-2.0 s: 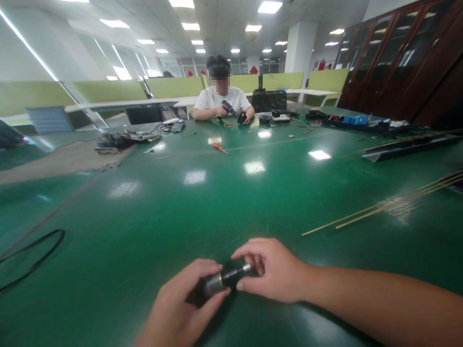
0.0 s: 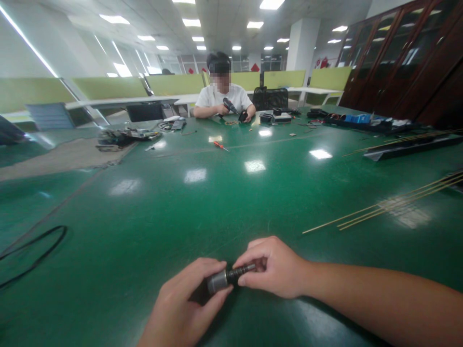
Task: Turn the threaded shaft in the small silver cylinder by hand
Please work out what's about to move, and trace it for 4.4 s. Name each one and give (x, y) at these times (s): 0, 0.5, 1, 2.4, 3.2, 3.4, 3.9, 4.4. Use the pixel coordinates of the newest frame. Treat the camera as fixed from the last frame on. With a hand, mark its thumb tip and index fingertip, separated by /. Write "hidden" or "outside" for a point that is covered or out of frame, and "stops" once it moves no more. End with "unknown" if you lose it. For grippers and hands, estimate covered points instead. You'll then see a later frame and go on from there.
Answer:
left hand: (225, 282)/(227, 270) (224, 284)/(225, 272) (224, 284)/(224, 271) (220, 285)/(220, 270) (218, 284)/(218, 269) stops

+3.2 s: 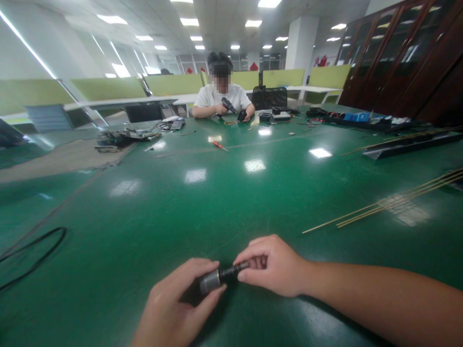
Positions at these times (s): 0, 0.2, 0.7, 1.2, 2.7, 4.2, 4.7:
small silver cylinder with shaft: (214, 280) (214, 279) (213, 279) (212, 279) (209, 278) (206, 277) (205, 276)
small dark coil spring: (237, 268) (237, 268) (238, 266) (238, 267) (239, 263) (241, 259) (243, 258)
left hand: (218, 284)/(217, 269) (217, 284)/(218, 269) (216, 284)/(216, 269) (216, 283)/(215, 268) (213, 283)/(212, 268) (210, 281)/(208, 267) (210, 281)/(208, 266)
right hand: (239, 281)/(233, 272) (239, 281)/(233, 271) (239, 280)/(233, 271) (239, 278)/(234, 270) (239, 274)/(234, 268) (241, 269)/(236, 266) (241, 269)/(237, 266)

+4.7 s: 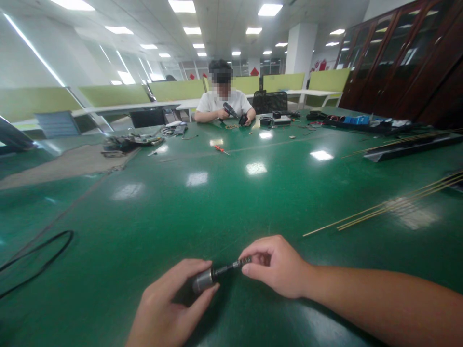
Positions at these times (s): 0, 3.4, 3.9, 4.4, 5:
small silver cylinder with shaft: hidden hidden hidden (187, 290) (231, 270)
right hand: (243, 271)/(239, 269) outside/(226, 324) outside/(225, 325) (241, 293)/(236, 267) (247, 282)/(237, 260)

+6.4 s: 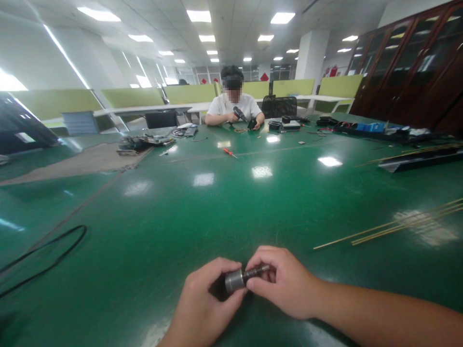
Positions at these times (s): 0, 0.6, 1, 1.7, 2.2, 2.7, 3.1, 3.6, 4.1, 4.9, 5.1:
small silver cylinder with shaft: (237, 280) (237, 280) (236, 280) (236, 279) (234, 278) (234, 278) (233, 276) (233, 275) (231, 275) (228, 274) (227, 273)
left hand: (239, 284)/(242, 273) (240, 282)/(244, 270) (239, 284)/(242, 271) (239, 283)/(243, 269) (239, 283)/(241, 268) (240, 283)/(239, 267) (239, 282)/(239, 265) (240, 282)/(239, 266) (238, 281)/(237, 264) (235, 279)/(233, 262) (234, 278)/(233, 262)
right hand: (251, 286)/(248, 281) (251, 285)/(248, 282) (251, 286)/(249, 282) (249, 285)/(250, 282) (249, 284)/(250, 282) (248, 283)/(251, 281) (248, 282)/(251, 280) (249, 281)/(250, 279) (249, 279)/(252, 278) (249, 275)/(253, 276) (250, 274)/(254, 275)

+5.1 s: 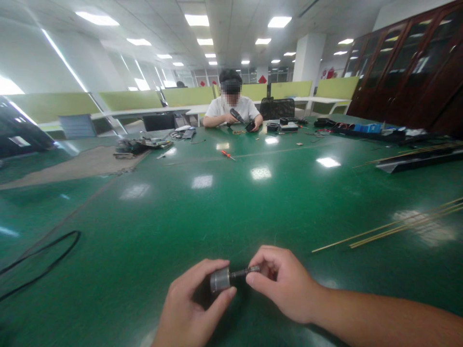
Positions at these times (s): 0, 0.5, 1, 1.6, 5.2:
small silver cylinder with shaft: (224, 280) (221, 277) (219, 276) (205, 265) hidden
small dark coil spring: (252, 270) (254, 268) (256, 266) (261, 256) hidden
left hand: (231, 284)/(230, 267) (229, 283)/(226, 266) (227, 282)/(224, 265) (216, 269)/(209, 257) unknown
right hand: (247, 279)/(251, 280) (247, 277)/(252, 278) (248, 275)/(253, 275) (252, 264)/(258, 266) (235, 345)/(223, 305)

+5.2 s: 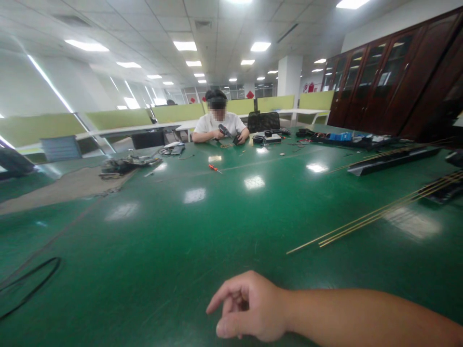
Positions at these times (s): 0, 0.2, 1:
right hand: outside/(205, 317) outside/(205, 317) (233, 301)/(222, 264)

